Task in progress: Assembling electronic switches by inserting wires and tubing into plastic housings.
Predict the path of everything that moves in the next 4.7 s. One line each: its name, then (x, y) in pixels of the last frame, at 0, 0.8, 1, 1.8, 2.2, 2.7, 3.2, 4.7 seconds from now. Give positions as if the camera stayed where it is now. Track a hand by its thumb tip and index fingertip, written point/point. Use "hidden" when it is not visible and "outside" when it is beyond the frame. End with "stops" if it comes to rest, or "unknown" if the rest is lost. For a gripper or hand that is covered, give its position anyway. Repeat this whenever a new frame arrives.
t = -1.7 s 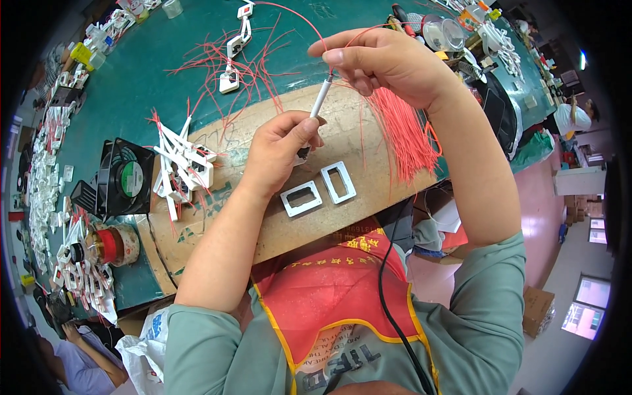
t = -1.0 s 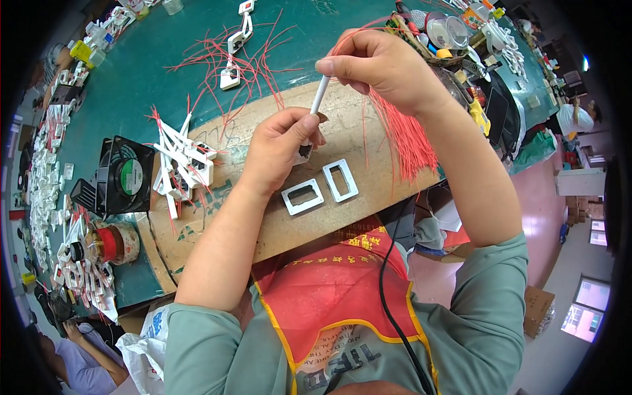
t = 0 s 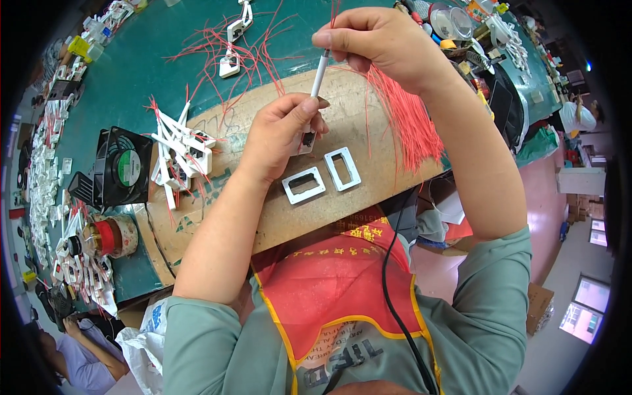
white switch housing with tube: (312, 104) (268, 97) (270, 98) (266, 97) (262, 98) (272, 94) (188, 148) (184, 177)
white switch housing with tube: (239, 26) (239, 26) (239, 26) (239, 26) (239, 26) (239, 26) (239, 26) (314, 118)
pair of thin red wires: (331, 25) (274, 110) (277, 111) (283, 115) (285, 117) (290, 116) (201, 156) hidden
left hand: (312, 101)/(325, 106) (249, 81)/(265, 79) (253, 83)/(269, 80) (261, 82)/(266, 83) (245, 81)/(258, 80) (244, 78)/(276, 74) (263, 79)/(298, 81) (264, 78)/(285, 86)
right hand: (321, 33)/(326, 45) (301, 139)/(305, 136) (297, 129)/(302, 129) (291, 123)/(295, 123) (307, 132)/(315, 133) (299, 115)/(295, 113) (201, 143)/(211, 131) (341, 140)/(337, 121)

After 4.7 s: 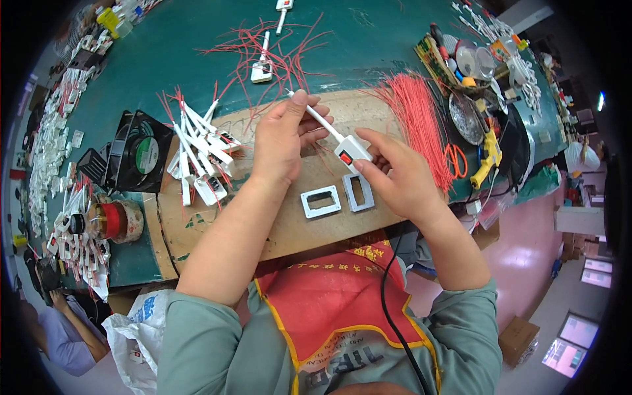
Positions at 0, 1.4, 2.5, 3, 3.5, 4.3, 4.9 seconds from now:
white switch housing with tube: (339, 138) (306, 144) (319, 151) (329, 155) stops
pair of thin red wires: hidden hidden (439, 94) (392, 51) (377, 55) (355, 61) (347, 72)
left hand: (299, 92)/(315, 102) (289, 89)/(318, 93) (320, 105)/(334, 103) (338, 125)/(351, 121) (344, 130)/(356, 125) stops
right hand: (363, 164)/(361, 145) (432, 136)/(438, 138) (443, 96)/(434, 100) (415, 16)/(404, 25) unknown

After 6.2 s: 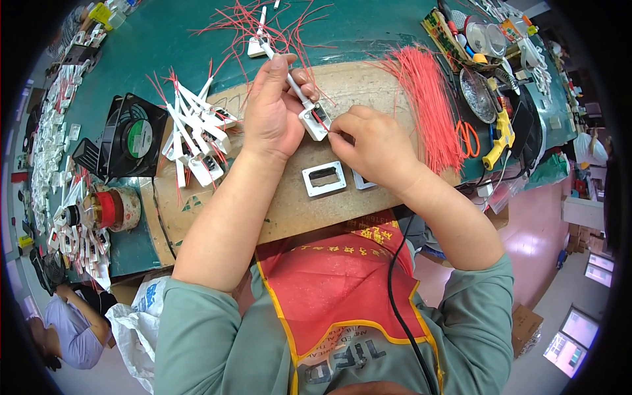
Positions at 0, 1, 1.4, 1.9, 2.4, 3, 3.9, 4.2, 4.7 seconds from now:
white switch housing with tube: (302, 99) (300, 96) (301, 96) (301, 94) (304, 96) (301, 95) (200, 157) stops
left hand: (273, 59)/(291, 60) (266, 58)/(290, 61) (266, 58)/(288, 61) (271, 60)/(288, 61) (273, 61)/(290, 61) (270, 58)/(293, 59) (314, 76)/(330, 78) (366, 108)/(360, 113) (366, 116)/(362, 118)
right hand: (337, 136)/(341, 135) (346, 111)/(348, 113) (336, 128)/(337, 122) (343, 129)/(352, 131) (341, 127)/(344, 126) (356, 117)/(360, 102) (253, 60)/(255, 56) (252, 34)/(274, 16) (235, 44)/(235, 6)

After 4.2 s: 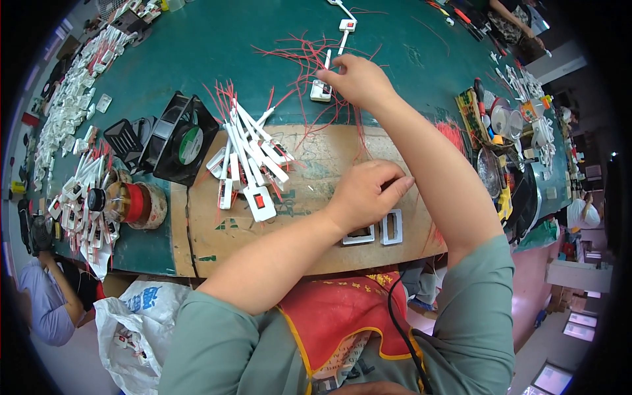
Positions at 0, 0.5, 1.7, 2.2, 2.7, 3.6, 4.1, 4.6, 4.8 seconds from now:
tangle of red wire scraps: (316, 67) (322, 68) (356, 83) (360, 92) (383, 58) (300, 75) (365, 30) (547, 242) (527, 305)
left hand: (408, 180)/(401, 182) (405, 186)/(400, 185) (402, 182)/(397, 181) (406, 185)/(400, 184) (409, 188)/(402, 186) (410, 190)/(401, 192) (405, 187)/(400, 185) (361, 151)/(363, 155) (357, 138)/(353, 147)
right hand: (319, 77)/(339, 63) (294, 78)/(301, 37) (339, 97)/(366, 85) (362, 98)/(369, 99) (378, 53)/(373, 55) (320, 75)/(301, 68) (366, 36)/(367, 32) (562, 205)/(562, 204) (549, 277)/(548, 279)

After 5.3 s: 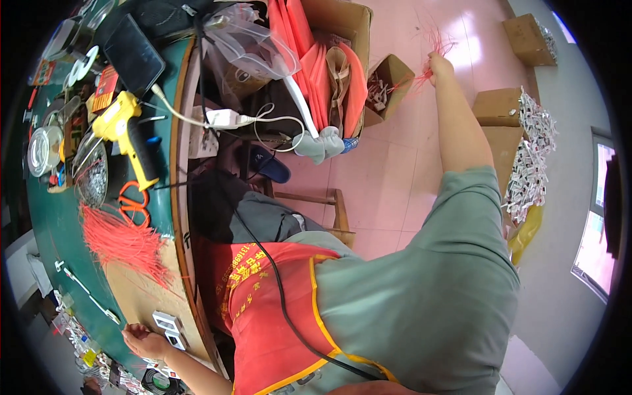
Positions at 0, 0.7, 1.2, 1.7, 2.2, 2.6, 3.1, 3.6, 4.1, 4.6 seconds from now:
white switch housing with tube: (109, 313) (109, 313) (109, 313) (109, 313) (109, 313) (109, 313) (102, 314) (127, 304) stops
white switch housing with tube: (73, 277) (73, 277) (73, 277) (71, 278) (58, 260) (65, 271) (93, 302) (102, 312) (114, 323) (114, 324)
white switch housing with tube: (60, 265) (60, 265) (60, 265) (60, 265) (57, 272) (59, 277) (103, 338) (118, 363) (139, 391) (139, 391)
left hand: (121, 333)/(126, 324) (125, 328)/(129, 322) (131, 319)/(135, 314) (130, 313)/(135, 310) (135, 313)/(140, 313) (136, 314)/(142, 314) (126, 316)/(130, 312) (129, 331)/(124, 335) (118, 320)/(117, 317) (120, 321)/(111, 320)
right hand: (427, 51)/(426, 56) (429, 52)/(425, 52) (29, 217)/(18, 199) (84, 281)/(83, 267) (61, 256)/(57, 247) (66, 262)/(63, 251) (95, 292)/(91, 284) (116, 282)/(114, 291) (99, 283)/(73, 284) (119, 223)/(117, 200)

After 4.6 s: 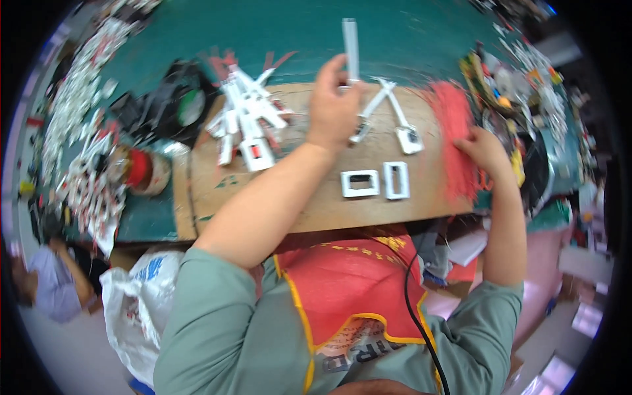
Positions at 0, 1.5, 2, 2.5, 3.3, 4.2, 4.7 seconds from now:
white switch housing with tube: (353, 69) (375, 83) (393, 88) (370, 97) stops
pair of thin red wires: hidden hidden hidden (470, 41) (464, 41) (459, 40) (458, 44)
left hand: (360, 86)/(344, 61) (380, 86)/(374, 79) (392, 98)/(387, 88) (386, 101)/(383, 92) (384, 101)/(381, 91) unknown
right hand: (458, 141)/(469, 145) (483, 133)/(481, 139) (512, 113)/(505, 101) (467, 47)/(455, 42) (459, 52)/(448, 44) (454, 51)/(442, 45) (451, 56)/(442, 48)

